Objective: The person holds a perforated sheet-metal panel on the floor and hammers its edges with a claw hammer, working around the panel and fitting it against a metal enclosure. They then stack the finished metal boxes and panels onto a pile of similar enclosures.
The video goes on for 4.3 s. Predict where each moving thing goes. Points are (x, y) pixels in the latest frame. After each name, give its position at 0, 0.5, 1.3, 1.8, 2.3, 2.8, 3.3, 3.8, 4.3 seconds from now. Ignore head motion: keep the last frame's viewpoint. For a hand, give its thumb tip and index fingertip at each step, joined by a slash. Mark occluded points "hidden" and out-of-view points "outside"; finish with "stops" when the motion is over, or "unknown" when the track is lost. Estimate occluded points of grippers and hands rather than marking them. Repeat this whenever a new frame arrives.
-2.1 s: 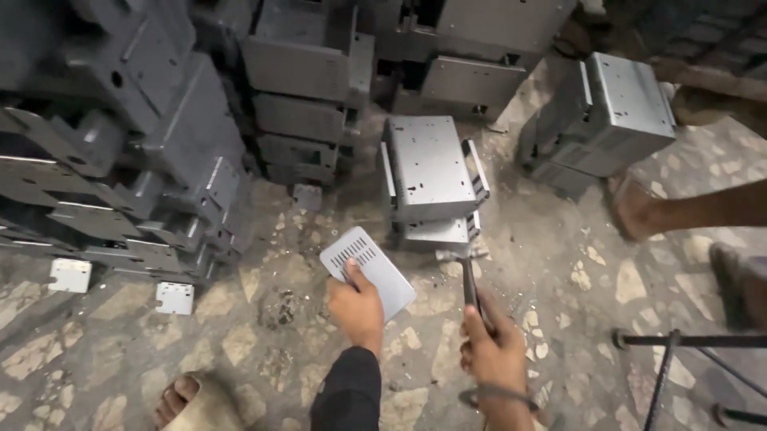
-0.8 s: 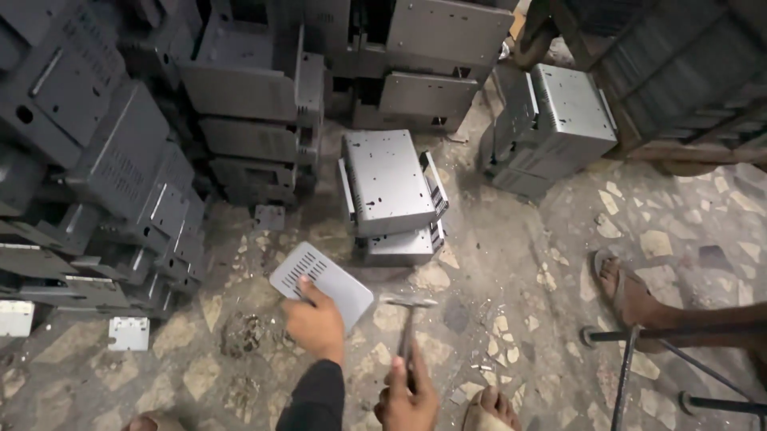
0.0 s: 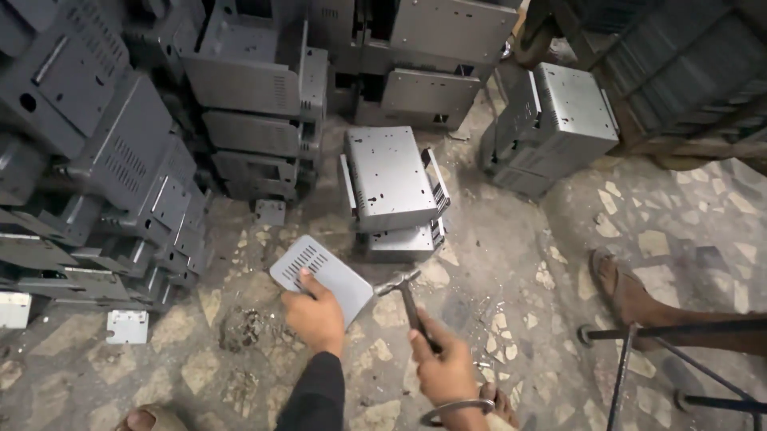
claw hammer: (410, 309) (411, 311) (460, 193) (492, 190) (525, 187) (537, 202) (536, 211) (574, 200) (460, 124)
vented sheet-metal enclosure: (321, 280) (328, 274) (326, 205) (421, 152) (404, 128) (365, 226) (345, 191) (371, 144) (337, 88)
left hand: (308, 270)/(305, 295) (313, 267)/(309, 292) (352, 184)/(322, 183) (418, 99)/(388, 122) (397, 43)/(374, 69) (382, 101)/(384, 121) (390, 117)/(374, 116) (319, 87)/(339, 96) (216, 24)/(251, 59)
right hand: (419, 326)/(423, 303) (413, 337)/(424, 317) (457, 229)/(468, 222) unknown

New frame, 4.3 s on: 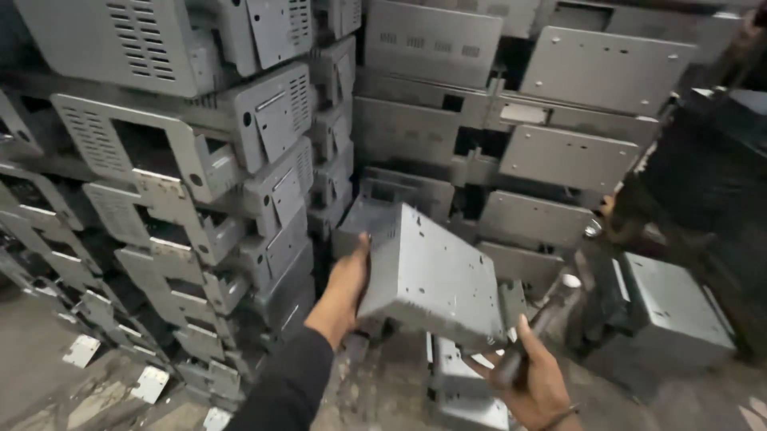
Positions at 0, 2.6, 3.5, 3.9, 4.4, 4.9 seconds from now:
claw hammer: (537, 323) outside outside outside outside outside
vented sheet-metal enclosure with hinged flap: (461, 369) (367, 425) outside stops
left hand: (364, 232)/(376, 249) outside outside outside stops
right hand: (522, 316)/(492, 317) outside outside outside outside outside

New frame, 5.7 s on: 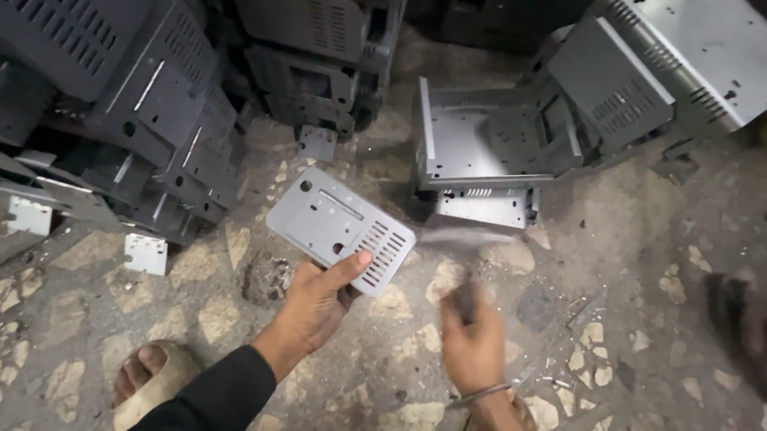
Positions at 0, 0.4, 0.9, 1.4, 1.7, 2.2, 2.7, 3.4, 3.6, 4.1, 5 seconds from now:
claw hammer: (465, 273) (460, 267) (478, 220) (492, 219) (516, 207) (485, 230) (538, 194) (494, 243) (476, 265) (473, 267) (499, 275)
vented sheet-metal enclosure with hinged flap: (342, 231) (338, 227) (397, 271) (388, 262) (390, 260) (386, 253) (384, 255) (387, 246) (372, 253) (366, 319) (376, 257)
left hand: (362, 256)/(365, 239) (360, 254)/(368, 238) (382, 254)/(395, 270) (374, 247)/(384, 257) (374, 246)/(384, 260) (371, 244)/(383, 256) (370, 244)/(384, 251) (330, 250)/(361, 249) (387, 324)/(397, 302) (355, 223)/(374, 243) (386, 264)/(392, 250)
right hand: (446, 291)/(455, 301) (439, 289)/(449, 299) (474, 254)/(492, 217) (501, 252)/(509, 208) (493, 246)/(505, 205) (485, 265)/(494, 226) (522, 227)/(546, 190) (492, 270)/(497, 239) (476, 294)/(480, 263) (478, 302)/(478, 256) (496, 310)/(508, 266)

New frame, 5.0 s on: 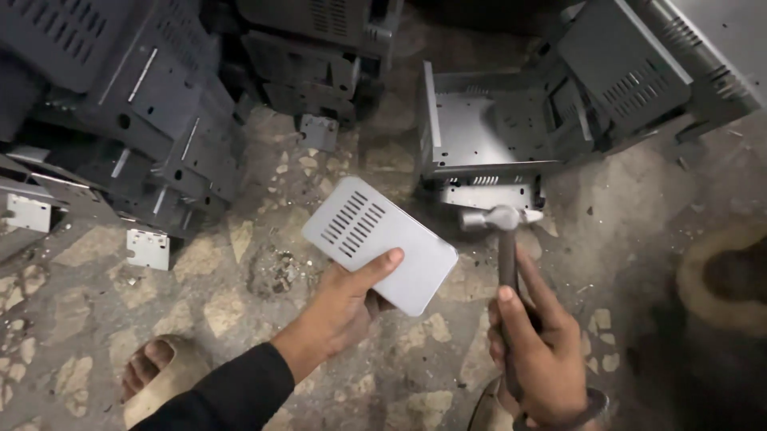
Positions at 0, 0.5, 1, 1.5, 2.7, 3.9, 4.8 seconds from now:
claw hammer: (507, 261) (506, 271) (551, 227) (529, 254) (561, 240) (503, 161) (502, 176)
vented sheet-metal enclosure with hinged flap: (380, 245) (378, 244) (382, 242) (384, 242) (379, 243) (385, 268) (387, 266)
right hand: (505, 296)/(516, 251) (522, 303)/(526, 258) (561, 269)/(563, 226) (542, 292)/(542, 246) (559, 278)/(565, 241) (512, 189)/(511, 152) (491, 222)/(493, 181)

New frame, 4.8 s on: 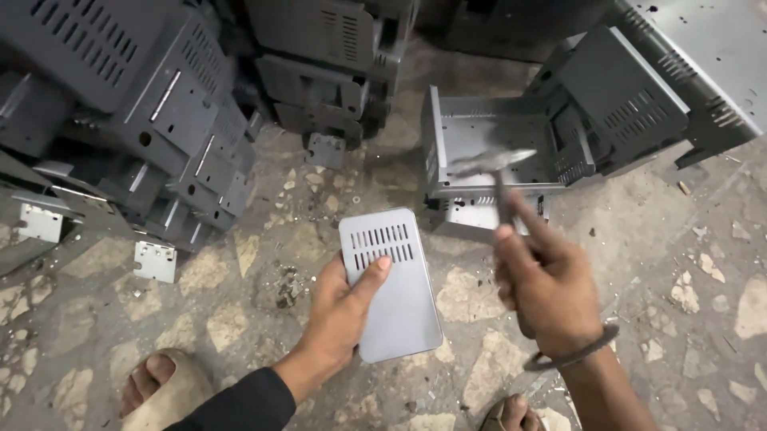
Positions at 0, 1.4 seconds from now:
claw hammer: (502, 200) (465, 231)
right hand: (491, 244)/(493, 205) (467, 265)/(469, 225)

